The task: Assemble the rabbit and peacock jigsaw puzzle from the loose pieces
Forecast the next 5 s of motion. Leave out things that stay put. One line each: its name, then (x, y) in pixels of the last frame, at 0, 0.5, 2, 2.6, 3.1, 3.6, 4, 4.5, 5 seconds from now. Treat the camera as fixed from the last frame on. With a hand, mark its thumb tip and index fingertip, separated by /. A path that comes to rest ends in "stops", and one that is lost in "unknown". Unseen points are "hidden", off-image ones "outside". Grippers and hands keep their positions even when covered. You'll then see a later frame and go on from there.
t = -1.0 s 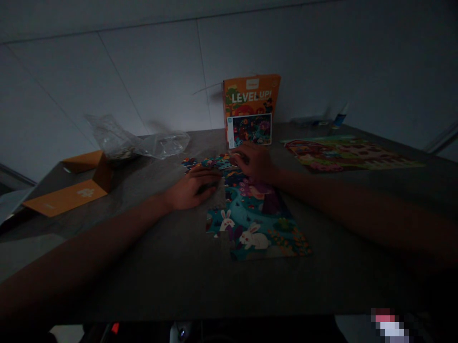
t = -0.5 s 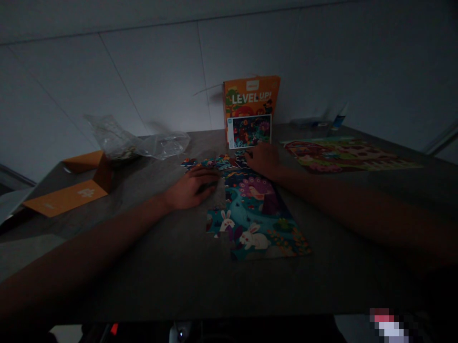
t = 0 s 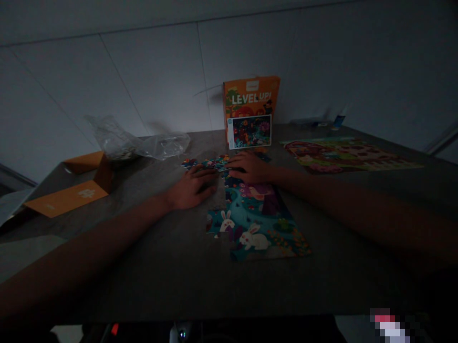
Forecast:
puzzle piece with yellow-orange flower: hidden hidden hidden (215, 189) (211, 209) (216, 242) (212, 245) (197, 242) (197, 251)
left hand: (216, 188)/(220, 177) (215, 188)/(220, 178) (216, 188)/(222, 178) (213, 185)/(220, 180) (215, 205)/(211, 203) (221, 231)/(215, 233) (218, 229)/(210, 233) (204, 229)/(193, 233) (205, 236)/(196, 231)

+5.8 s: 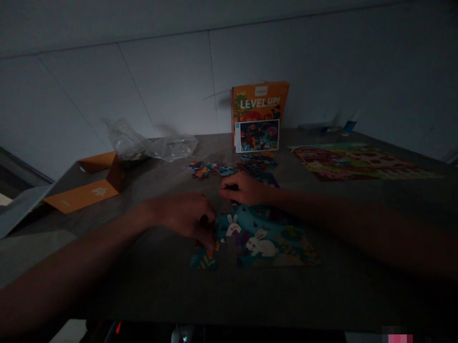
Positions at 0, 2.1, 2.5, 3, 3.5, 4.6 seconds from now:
puzzle piece with yellow-orange flower: (205, 255) (202, 191) stops
puzzle piece with pink flower: (213, 168) (212, 167) (213, 169) (221, 171) (219, 183) (220, 199)
left hand: (213, 251)/(199, 239) (213, 178)/(217, 169) (213, 180)/(217, 176) (215, 175)/(219, 165) (218, 193)/(220, 179) (222, 192)/(213, 197)
right hand: (220, 194)/(227, 200) (219, 197)/(225, 201) (221, 190)/(225, 196) (222, 172)/(225, 178) (222, 182)/(232, 187) (221, 193)/(231, 198)

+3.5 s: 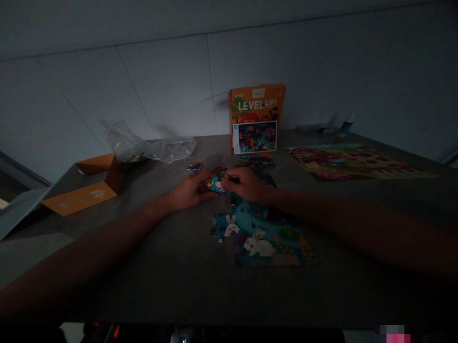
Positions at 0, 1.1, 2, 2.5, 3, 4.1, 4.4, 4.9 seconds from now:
puzzle piece with pink flower: (217, 184) (218, 200) (220, 243) (220, 245) (221, 252) stops
left hand: (217, 195)/(219, 180) (220, 193)/(211, 198) (218, 227)/(218, 226) (218, 228)/(219, 226) (215, 241)/(222, 229) (217, 240)/(218, 232) (217, 241)/(220, 232) (222, 231)/(216, 224)
right hand: (220, 183)/(230, 188) (220, 194)/(229, 199) (221, 238)/(239, 234) (217, 238)/(238, 237) (222, 252)/(243, 240) (236, 258)/(249, 235) (231, 260)/(246, 235) (227, 257)/(244, 238)

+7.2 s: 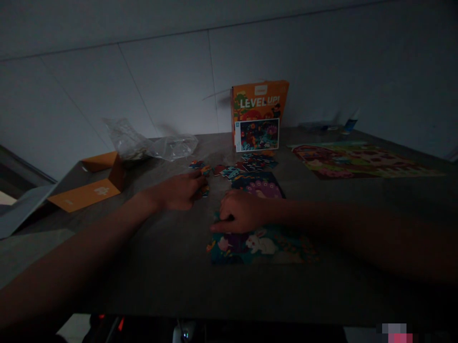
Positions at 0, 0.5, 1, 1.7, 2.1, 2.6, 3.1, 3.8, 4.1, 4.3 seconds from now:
puzzle piece with yellow-orange flower: (205, 191) (207, 188) (217, 193) (217, 189) (218, 189) (217, 188) (217, 188) (217, 188) (217, 191) (216, 196)
left hand: (199, 195)/(205, 190) (202, 193)/(207, 185) (214, 188)/(218, 183) (220, 198)/(220, 193) (220, 198)/(220, 192) (220, 198)/(220, 192) (220, 198)/(220, 192) (219, 199)/(221, 191) (220, 195)/(218, 189) (219, 191)/(211, 194)
right hand: (210, 231)/(237, 227) (216, 199)/(228, 207) (221, 186)/(223, 195) (222, 189)/(220, 190) (222, 188)/(221, 191) (220, 190)/(220, 190) (220, 191)/(219, 189) (220, 192)/(220, 190) (221, 190)/(220, 191) (219, 189)/(223, 197)

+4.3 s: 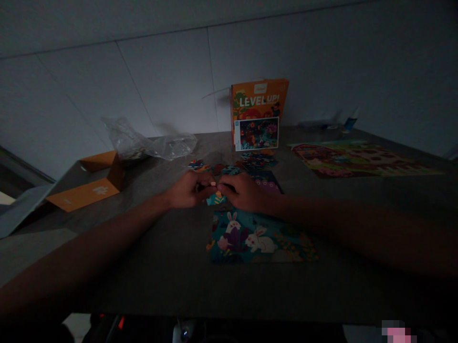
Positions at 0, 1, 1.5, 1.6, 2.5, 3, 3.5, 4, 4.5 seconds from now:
puzzle piece with yellow-orange flower: (215, 195) (196, 238) (198, 248) stops
left hand: (218, 190)/(210, 194) (199, 243)/(191, 245) (207, 256)/(195, 242) (210, 254)/(200, 239) (209, 255)/(188, 244) (210, 258)/(188, 245) (219, 236)/(198, 232) (224, 226)/(204, 221) (223, 221)/(206, 222)
right hand: (218, 188)/(223, 196) (216, 192)/(227, 201) (216, 194)/(228, 202) (216, 195)/(229, 203) (217, 197)/(229, 205) (217, 198)/(229, 205) (216, 191)/(229, 199) stops

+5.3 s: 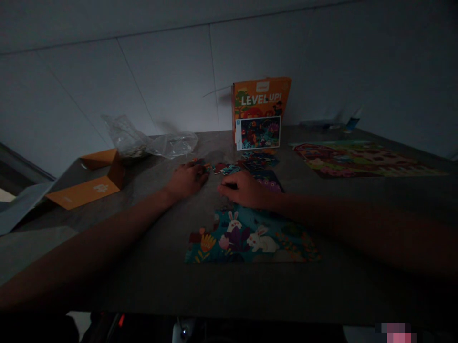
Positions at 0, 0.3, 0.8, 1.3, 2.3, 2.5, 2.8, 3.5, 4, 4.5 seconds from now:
orange and teal puzzle piece: (205, 169) (206, 169) (206, 172) (205, 174) (223, 171) (223, 171) (223, 171) (221, 170) (225, 174) (225, 181)
left hand: (207, 175)/(205, 173) (207, 175)/(204, 173) (206, 179)/(204, 172) (209, 177)/(203, 173) (215, 184)/(222, 162) (215, 184)/(222, 163) (216, 184)/(222, 163) (216, 179)/(220, 164) (219, 180)/(216, 181) (216, 187)/(226, 170)
right hand: (218, 188)/(231, 196) (219, 188)/(231, 196) (219, 188)/(231, 196) (221, 183)/(226, 190) (222, 174)/(221, 182) (222, 174)/(222, 182) (222, 175)/(222, 183) (223, 171)/(225, 179) (226, 169)/(228, 174) (222, 173)/(229, 180)

